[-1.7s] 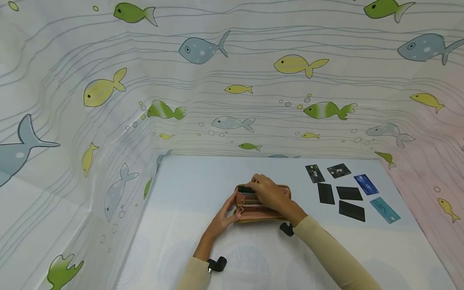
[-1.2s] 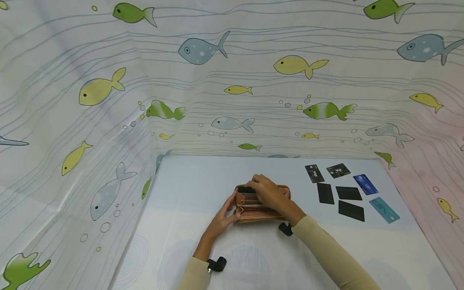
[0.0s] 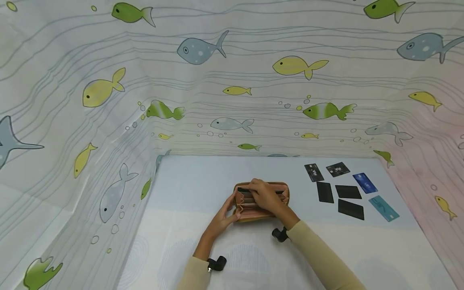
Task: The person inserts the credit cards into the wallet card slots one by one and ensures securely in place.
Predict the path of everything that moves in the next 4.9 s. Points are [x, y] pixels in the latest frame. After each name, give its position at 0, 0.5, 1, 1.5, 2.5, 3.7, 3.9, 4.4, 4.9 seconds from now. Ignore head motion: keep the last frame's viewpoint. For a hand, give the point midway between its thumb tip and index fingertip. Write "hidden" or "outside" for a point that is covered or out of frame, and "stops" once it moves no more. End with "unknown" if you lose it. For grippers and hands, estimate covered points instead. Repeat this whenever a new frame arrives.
right hand: [241, 190] [240, 194] [240, 194] [240, 194] [247, 191] [322, 193] [337, 197] [354, 208] [351, 212]

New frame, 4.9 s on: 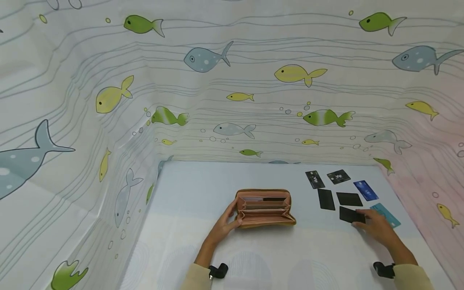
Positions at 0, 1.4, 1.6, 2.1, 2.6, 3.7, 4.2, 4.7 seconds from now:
plain black card: [352, 216] [353, 215] [353, 215] [356, 217] [356, 217] [336, 202] [318, 195] [300, 190]
right hand: [353, 219] [355, 219] [356, 218] [359, 217] [361, 216] [339, 203] [321, 194] [303, 189]

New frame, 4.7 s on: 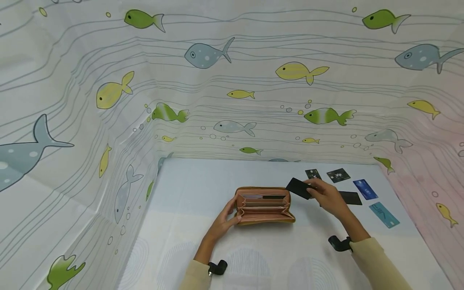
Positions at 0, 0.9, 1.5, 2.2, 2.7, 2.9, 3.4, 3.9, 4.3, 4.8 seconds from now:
plain black card: [299, 188] [279, 186] [274, 189] [274, 191] [274, 193] stops
right hand: [302, 187] [282, 184] [276, 187] [277, 189] [277, 190] [276, 189] [275, 190] [275, 192] stops

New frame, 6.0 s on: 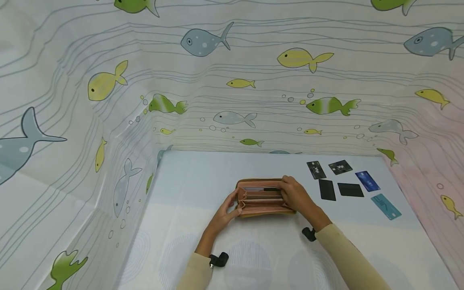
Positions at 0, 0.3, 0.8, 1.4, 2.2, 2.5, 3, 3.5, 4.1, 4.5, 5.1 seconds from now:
right hand: [274, 190] [275, 190] [276, 189] [301, 189] [345, 188] [352, 189] [347, 192] [351, 195] [355, 196] [361, 192] [361, 191]

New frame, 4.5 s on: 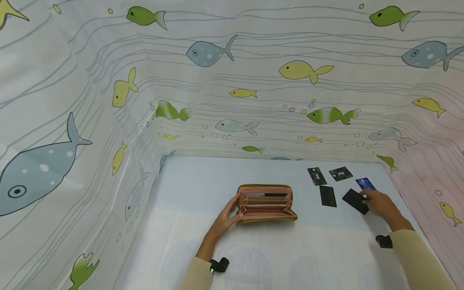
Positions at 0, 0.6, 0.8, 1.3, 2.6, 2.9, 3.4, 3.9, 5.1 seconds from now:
plain black card: [356, 201] [357, 200] [353, 196] [332, 183] [261, 181] [257, 183] [255, 187] [255, 189] [253, 191]
right hand: [361, 200] [361, 200] [358, 198] [336, 184] [264, 181] [259, 183] [257, 186] [257, 187] [253, 192]

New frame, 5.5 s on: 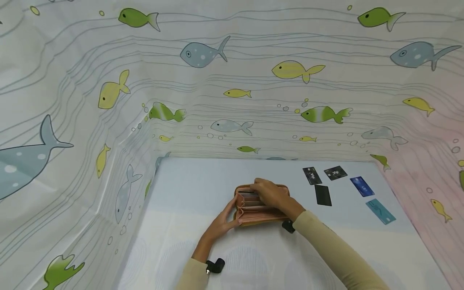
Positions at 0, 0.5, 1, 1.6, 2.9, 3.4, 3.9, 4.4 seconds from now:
teal credit card: [381, 211] [381, 211] [381, 211] hidden hidden [381, 211] [371, 203] [358, 192]
right hand: [249, 194] [251, 190] [283, 186] [345, 189] unknown

